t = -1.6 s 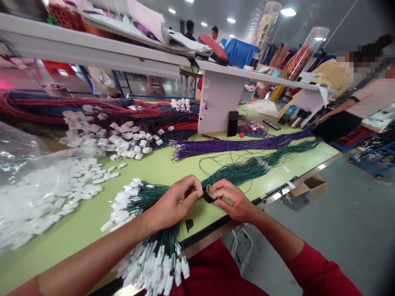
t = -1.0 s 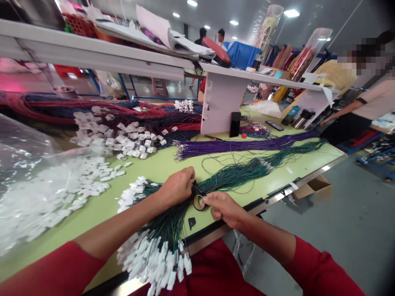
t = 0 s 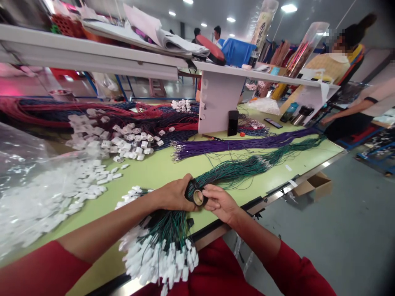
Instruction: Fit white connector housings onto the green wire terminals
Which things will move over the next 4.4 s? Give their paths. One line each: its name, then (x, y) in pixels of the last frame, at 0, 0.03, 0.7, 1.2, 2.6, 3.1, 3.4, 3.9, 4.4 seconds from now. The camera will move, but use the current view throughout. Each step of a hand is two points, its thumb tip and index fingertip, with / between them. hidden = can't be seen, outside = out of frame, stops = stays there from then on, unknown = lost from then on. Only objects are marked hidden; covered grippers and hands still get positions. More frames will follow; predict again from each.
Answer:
long dark green wire bundle with white connectors: (221, 174) (221, 175) (221, 175) (220, 171) (236, 169) (224, 175) (237, 169) (234, 170) (225, 175)
black tape roll: (197, 197) (198, 197) (202, 197) (204, 195) (196, 173) (201, 205) (197, 195) (189, 178) (196, 205)
left hand: (195, 210)/(193, 188) (195, 208)/(193, 188) (191, 195)/(196, 188) (197, 193)/(197, 182) (199, 192)/(202, 188) (196, 190)/(195, 191) (196, 194)/(193, 186) (188, 195)/(188, 184) (201, 191)/(193, 192)
right hand: (203, 193)/(210, 197) (204, 193)/(210, 196) (204, 202)/(209, 200) (203, 192)/(210, 195) (195, 177)/(196, 164) (201, 212)/(203, 202) (201, 180)/(198, 179) (190, 183)/(197, 166) (191, 199)/(200, 193)

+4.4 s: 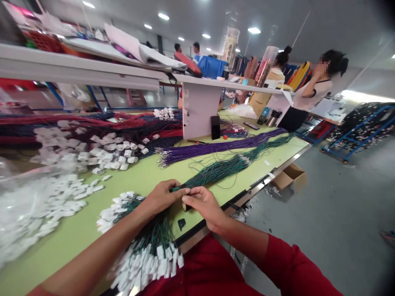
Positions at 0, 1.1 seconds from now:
black tape roll: (186, 204) (193, 146)
right hand: (180, 198)/(189, 193) (185, 153)/(188, 146)

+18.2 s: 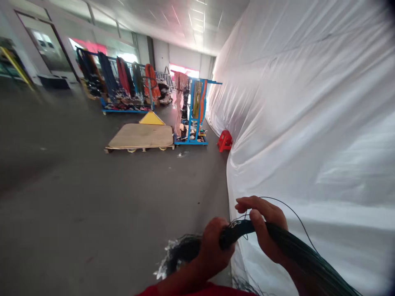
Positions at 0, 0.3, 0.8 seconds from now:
long dark green wire bundle with white connectors: (272, 232) (229, 152) (217, 118)
right hand: (251, 210)/(238, 204) (239, 135)/(229, 135) (227, 113)/(221, 116)

